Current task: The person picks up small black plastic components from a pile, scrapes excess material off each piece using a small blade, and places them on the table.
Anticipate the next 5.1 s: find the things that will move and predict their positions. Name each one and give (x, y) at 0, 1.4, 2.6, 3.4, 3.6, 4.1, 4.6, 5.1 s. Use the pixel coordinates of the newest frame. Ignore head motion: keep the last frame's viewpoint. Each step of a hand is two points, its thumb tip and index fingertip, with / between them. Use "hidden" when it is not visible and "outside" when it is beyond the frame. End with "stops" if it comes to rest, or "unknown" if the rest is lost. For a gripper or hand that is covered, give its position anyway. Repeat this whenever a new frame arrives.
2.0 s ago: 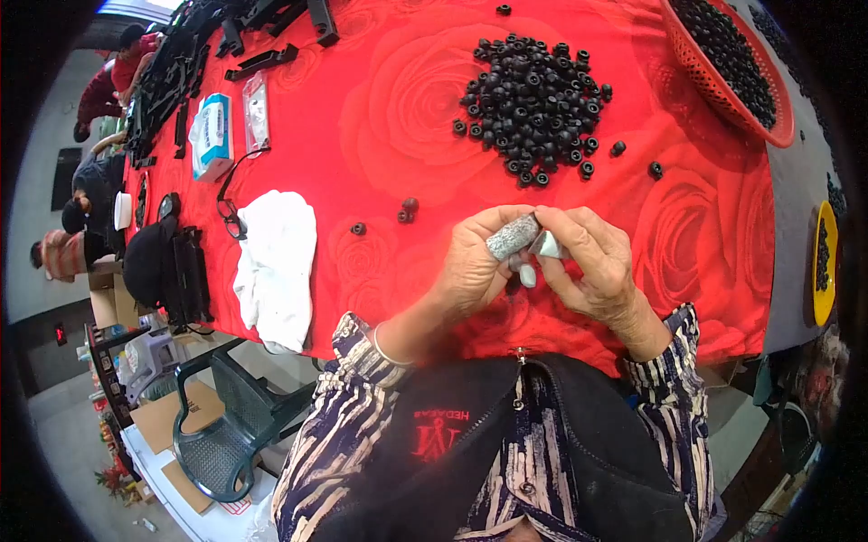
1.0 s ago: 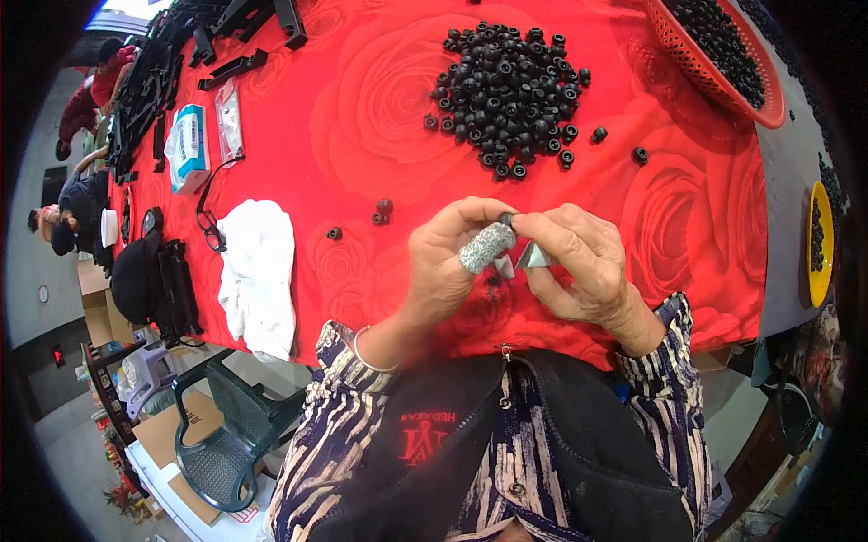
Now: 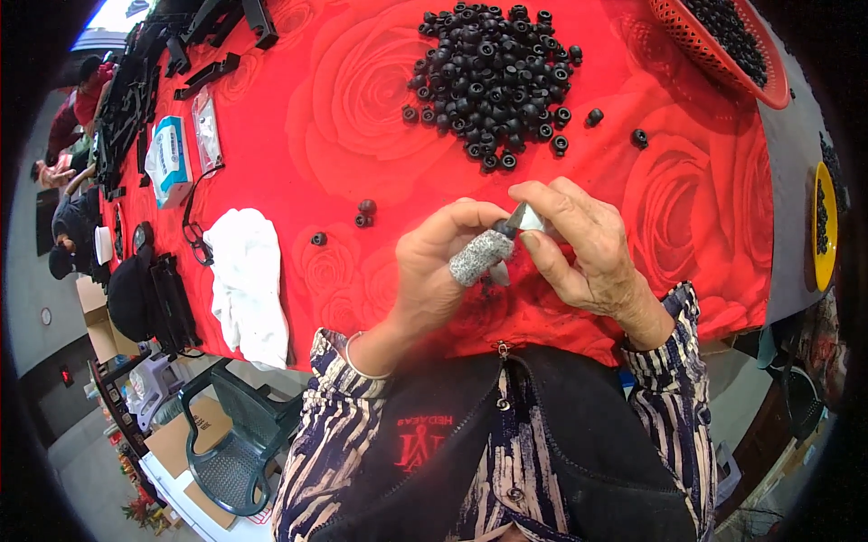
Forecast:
small blade with white wrapped handle: (526, 220) (521, 218) (522, 250) (550, 231) (548, 232) (557, 221) (562, 219) (561, 210)
small black plastic cap: (503, 228) (500, 226) (498, 213) (502, 230) (510, 240) (515, 242) (514, 239) (514, 231)
left hand: (500, 246)/(503, 218) (497, 240)/(497, 215) (485, 221)/(489, 198) (496, 255)/(482, 216) (507, 264)/(494, 226) (512, 265)/(503, 229) (503, 258)/(500, 221) (504, 245)/(500, 215)
right hand: (527, 238)/(523, 192) (525, 232)/(522, 203) (527, 243)/(511, 212) (526, 250)/(523, 214) (524, 252)/(521, 225) (528, 235)/(525, 230) stops

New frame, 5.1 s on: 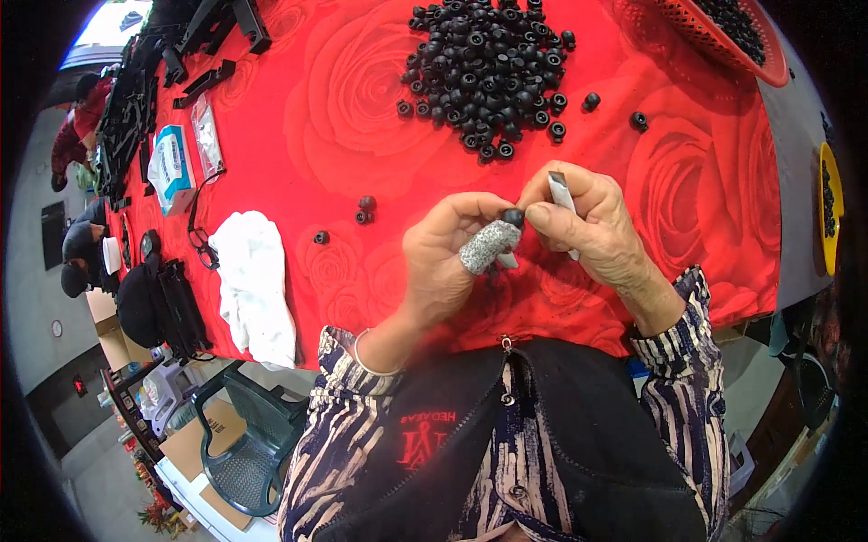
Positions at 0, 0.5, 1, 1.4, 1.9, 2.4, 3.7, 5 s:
small blade with white wrapped handle: (562, 195) (565, 191) (563, 190) (565, 187) (575, 178) (565, 173) (549, 204) (521, 205)
small black plastic cap: (513, 217) (521, 226) (518, 222) (523, 216) (435, 181) (337, 222) stops
small black plastic cap: (486, 153) (486, 153) (486, 153) (486, 153) (486, 153) (486, 153) (500, 198) (501, 220)
left hand: (506, 234)/(501, 203) (513, 243)/(511, 210) (510, 237)/(508, 208) (517, 230)/(512, 202) (448, 182)/(434, 162) (356, 214)/(341, 201) (471, 188)/(493, 175) (486, 229)/(500, 204)
right hand: (530, 210)/(531, 218) (525, 211)/(534, 217) (518, 208)/(529, 216) (528, 187)/(531, 211) (542, 174)/(537, 195) (530, 171)/(529, 191) (512, 209)/(506, 183) (533, 212)/(523, 199)

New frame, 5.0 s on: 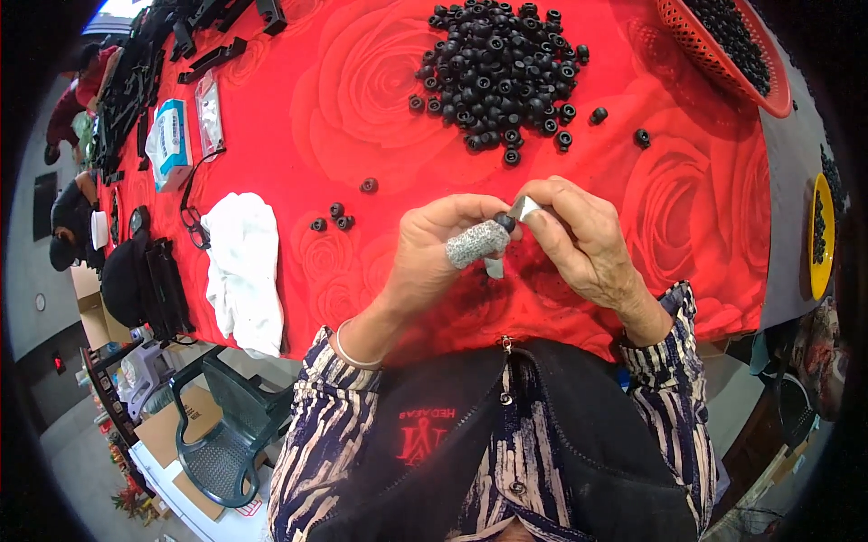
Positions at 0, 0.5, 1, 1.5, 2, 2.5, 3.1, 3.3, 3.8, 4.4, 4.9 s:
small blade with white wrapped handle: (525, 209) (520, 209) (521, 206) (522, 202) (520, 206) (518, 208) (549, 188) (540, 209) (546, 232) (536, 254) (530, 242)
small black plastic cap: (505, 222) (505, 220) (504, 213) (504, 216) (503, 217) (502, 222) (504, 221) (508, 230) (509, 222) (497, 210) (493, 203)
left hand: (488, 230)/(503, 207) (488, 227)/(500, 206) (488, 223)/(498, 204) (493, 226)/(499, 201) (495, 231)/(498, 204) (490, 230)/(497, 209) (497, 231)/(497, 206) (506, 238)/(502, 212) (494, 232)/(497, 207) (486, 219)/(490, 195) (485, 212)/(490, 192)
right hand: (536, 217)/(527, 203) (530, 217)/(525, 206) (527, 218)/(523, 208) (530, 211)/(525, 200) (528, 214)/(526, 203) (527, 216)/(524, 202) (530, 206)/(530, 194) (514, 226)/(516, 212) (527, 229)/(513, 205) (516, 248)/(508, 202) (522, 242)/(503, 190)

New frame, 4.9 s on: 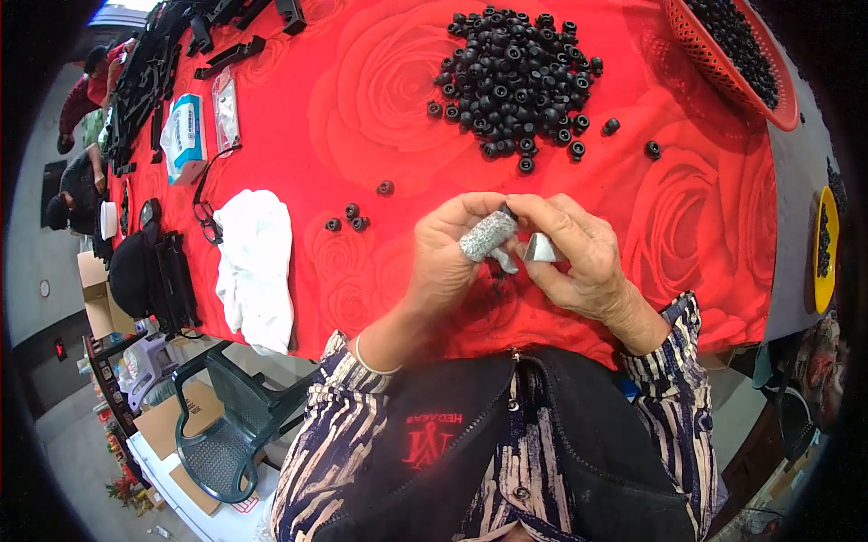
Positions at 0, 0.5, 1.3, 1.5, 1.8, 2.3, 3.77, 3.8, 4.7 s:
small blade with white wrapped handle: (541, 249) (545, 260) (571, 197) (571, 192) (580, 179) (565, 178) (572, 167) (571, 166) (507, 176)
small black plastic cap: (507, 210) (510, 212) (380, 185) (354, 181) (357, 198) stops
small black plastic cap: (526, 165) (526, 165) (526, 165) (526, 165) (526, 165) (521, 169) (508, 169) (500, 174) (479, 173)
left hand: (498, 219)/(504, 200) (502, 221)/(511, 203) (394, 168)/(386, 159) (372, 166)/(359, 156) (505, 166)/(493, 145) (521, 175)/(515, 156) (498, 159)/(509, 160) (486, 160)/(501, 161) (460, 157)/(477, 150)
right hand: (533, 250)/(516, 199) (534, 254)/(519, 203) (552, 198)/(549, 174) (553, 194)/(551, 170) (561, 181)/(561, 159) (554, 180)/(555, 162) (570, 170)/(570, 146) (569, 170)/(569, 147) (488, 183)/(492, 153)

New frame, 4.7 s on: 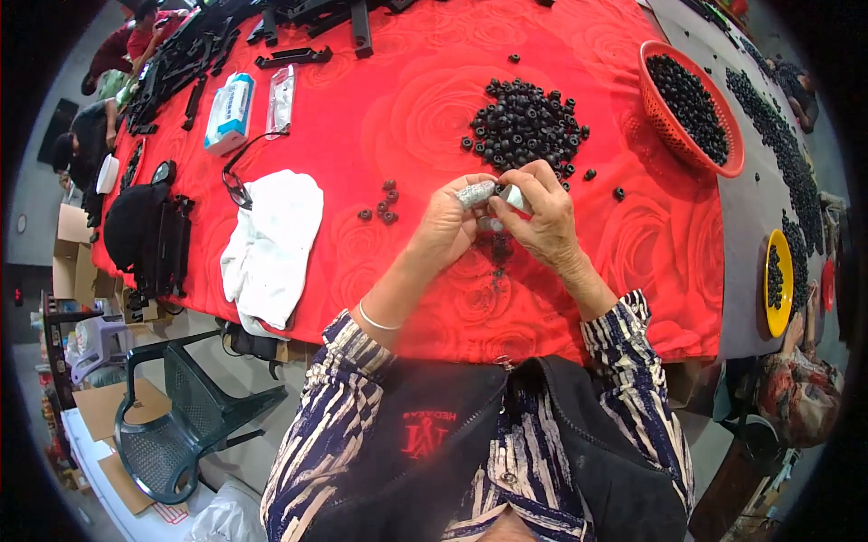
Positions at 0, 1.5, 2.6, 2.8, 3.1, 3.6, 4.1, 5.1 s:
small blade with white wrapped handle: (514, 198) (543, 214) (560, 241) (551, 214) (536, 206) (527, 212) stops
small black plastic cap: (498, 188) (516, 212) (515, 216) (511, 213) (511, 213) (509, 214) (512, 217) (512, 221)
left hand: (481, 179)/(493, 178) (503, 210)/(514, 213) (504, 222)/(513, 207) (502, 219)/(511, 202) (503, 220)/(511, 201) (500, 222)/(510, 205) stops
right hand: (498, 202)/(507, 179) (516, 227)/(515, 204) (529, 237)/(534, 207) (538, 228)/(536, 201) (536, 215)/(533, 198) (527, 223)/(529, 202) (527, 225)/(530, 203) (529, 222)/(529, 211)

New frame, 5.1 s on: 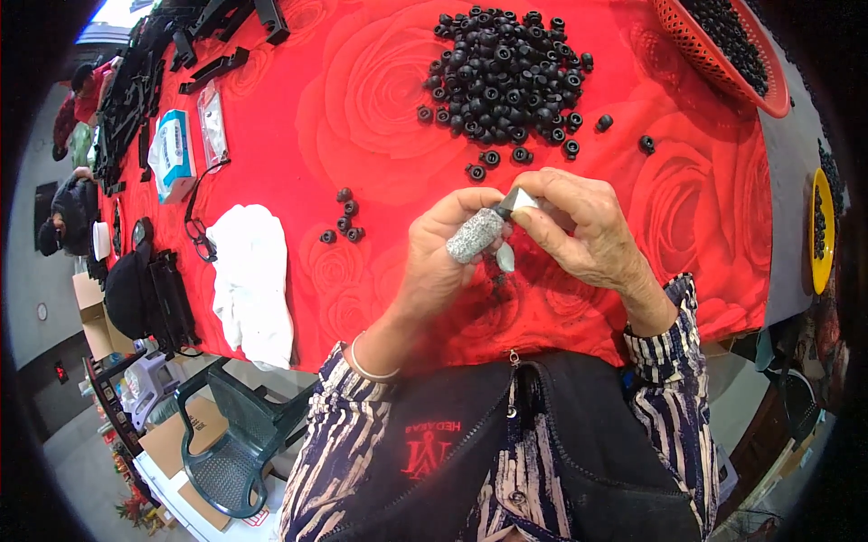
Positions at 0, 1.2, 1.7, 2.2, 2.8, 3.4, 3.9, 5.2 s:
small blade with white wrapped handle: (518, 201) (522, 204) (522, 200) (526, 192) (545, 195) (532, 230) (534, 247) (532, 243)
small black plastic cap: (500, 213) (506, 213) (503, 208) (499, 202) (517, 221) (501, 204) stops
left hand: (487, 220)/(499, 196) (495, 221)/(506, 200) (497, 221)/(502, 196) (491, 217)/(498, 190) (510, 237)/(511, 203) (483, 210)/(496, 187) (483, 211)/(493, 183) (497, 219)/(501, 188)
right hand: (523, 213)/(522, 196) (527, 216)/(522, 192) (525, 210)/(521, 189) (525, 208)/(520, 191) (518, 223)/(521, 204) (525, 237)/(506, 188) (527, 250)/(506, 194) (533, 245)/(504, 189)

